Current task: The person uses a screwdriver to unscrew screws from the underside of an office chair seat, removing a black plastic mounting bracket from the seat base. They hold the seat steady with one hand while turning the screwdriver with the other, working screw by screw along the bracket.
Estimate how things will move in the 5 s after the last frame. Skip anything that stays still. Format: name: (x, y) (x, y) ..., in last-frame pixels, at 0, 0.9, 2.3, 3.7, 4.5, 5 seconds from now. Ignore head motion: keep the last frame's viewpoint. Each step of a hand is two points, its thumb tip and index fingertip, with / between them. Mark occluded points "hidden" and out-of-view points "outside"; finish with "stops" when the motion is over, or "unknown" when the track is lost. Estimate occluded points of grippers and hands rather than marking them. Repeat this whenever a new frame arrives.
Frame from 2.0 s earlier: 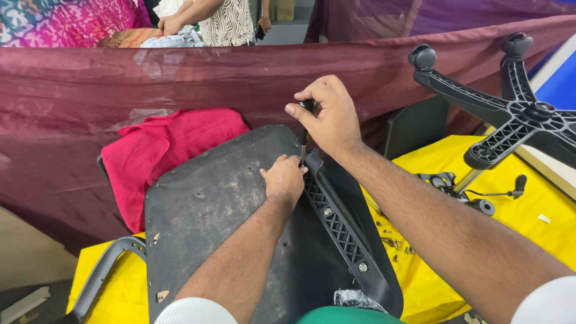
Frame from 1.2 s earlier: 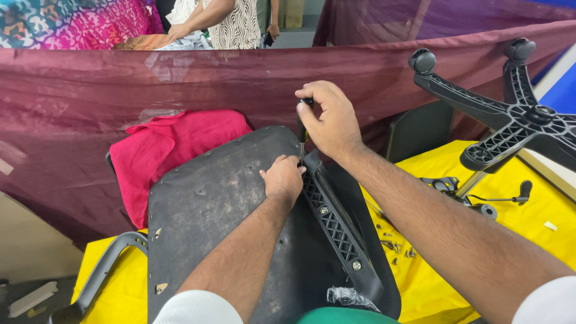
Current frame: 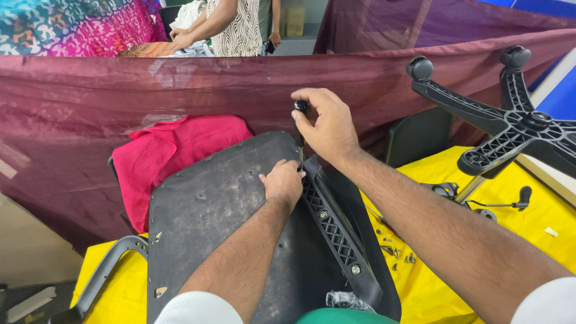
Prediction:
right hand: (296, 114)/(295, 98) (299, 116)/(299, 107) (293, 124)/(296, 107) (305, 117)/(299, 101) (299, 116)/(304, 105) (296, 117)/(304, 106)

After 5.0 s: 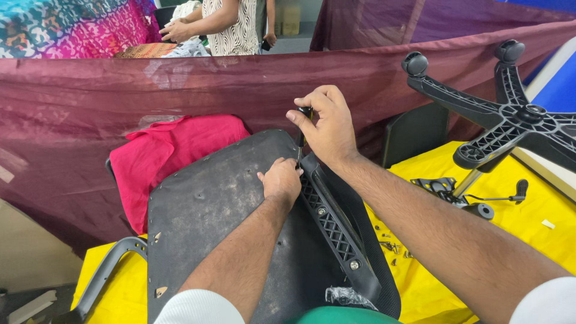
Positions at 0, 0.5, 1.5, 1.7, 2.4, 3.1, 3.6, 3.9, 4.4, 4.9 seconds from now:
black-handled screwdriver: (301, 137) (301, 138) (321, 127) (319, 129) (310, 131) (305, 132) (298, 133) (301, 135) (294, 137) (294, 134)
right hand: (291, 115)/(299, 103) (291, 119)/(297, 105) (319, 121)/(332, 90) (317, 123)/(330, 93) (308, 125)/(314, 94) (303, 127)/(306, 97) (292, 111)/(294, 95) (289, 120)/(297, 100) (282, 126)/(286, 103) (284, 119)/(288, 101)

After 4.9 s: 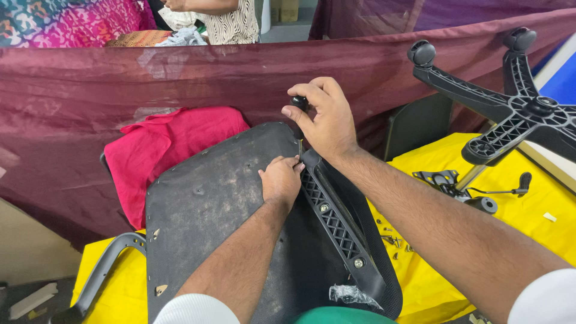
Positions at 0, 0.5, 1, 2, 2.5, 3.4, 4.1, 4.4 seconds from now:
right hand: (288, 113)/(293, 94) (296, 104)/(299, 94) (288, 111)/(290, 95) (287, 114)/(287, 98) (296, 105)/(291, 86) (287, 120)/(288, 100) (295, 108)/(290, 83) (289, 114)/(286, 91)

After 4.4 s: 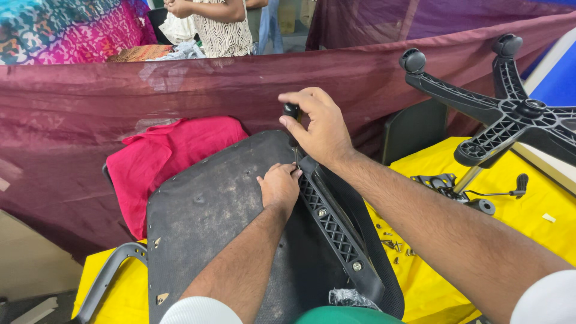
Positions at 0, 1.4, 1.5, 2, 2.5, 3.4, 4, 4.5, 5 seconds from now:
black-handled screwdriver: (292, 134) (295, 134) (294, 131) (293, 133) (296, 138) (322, 153) (324, 192) (313, 199) (315, 195)
left hand: (299, 171)/(296, 166) (299, 171)/(296, 166) (300, 171)/(295, 166) (299, 171)/(295, 166) (300, 171)/(297, 166) (298, 170)/(297, 166) (298, 167)/(299, 161) (298, 163)/(289, 161) (287, 165)/(284, 170)
right hand: (285, 121)/(282, 98) (287, 119)/(286, 104) (290, 115)/(285, 87) (292, 119)/(282, 94) (288, 134)/(287, 120) (312, 161)/(315, 145) (317, 201)/(323, 182) (314, 215)/(308, 194) (315, 215)/(307, 192)

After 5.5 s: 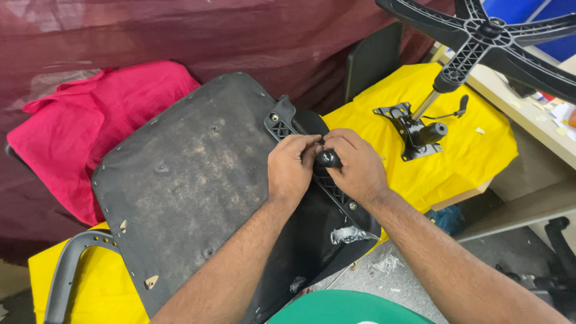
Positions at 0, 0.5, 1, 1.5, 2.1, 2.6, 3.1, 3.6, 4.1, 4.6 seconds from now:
black-handled screwdriver: (326, 158) (386, 149) (388, 182) (388, 166) (346, 106) (328, 118) (319, 127) (322, 129) (322, 134) (324, 128)
left hand: (316, 147)/(316, 138) (353, 158)/(344, 136) (336, 160)/(304, 131) (323, 155)/(284, 135) (333, 159)/(280, 138) (333, 160)/(280, 141) stops
right hand: (327, 160)/(328, 148) (374, 153)/(383, 147) (372, 169)/(380, 169) (380, 148)/(381, 145) (351, 88)/(362, 62) (325, 108)/(332, 76) (311, 125)/(313, 88) (318, 120)/(319, 91) (314, 136)/(316, 100) (332, 120)/(325, 88)

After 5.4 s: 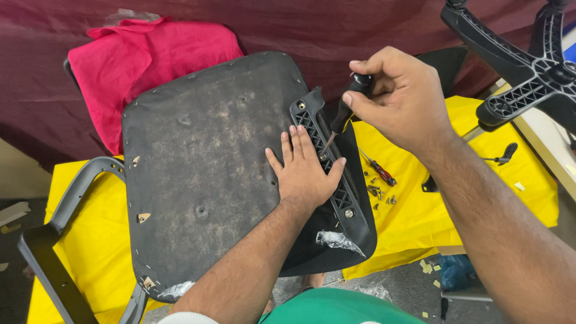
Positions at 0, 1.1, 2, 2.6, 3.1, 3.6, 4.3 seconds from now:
black-handled screwdriver: (344, 112) (336, 117) (337, 118) (332, 115) (334, 119) (327, 121) (338, 115)
right hand: (351, 99)/(359, 79) (337, 109)/(331, 93) (339, 115)/(324, 87) (321, 109)/(332, 80) (324, 103)/(330, 86) (315, 113)/(325, 93) (344, 118)/(337, 104)

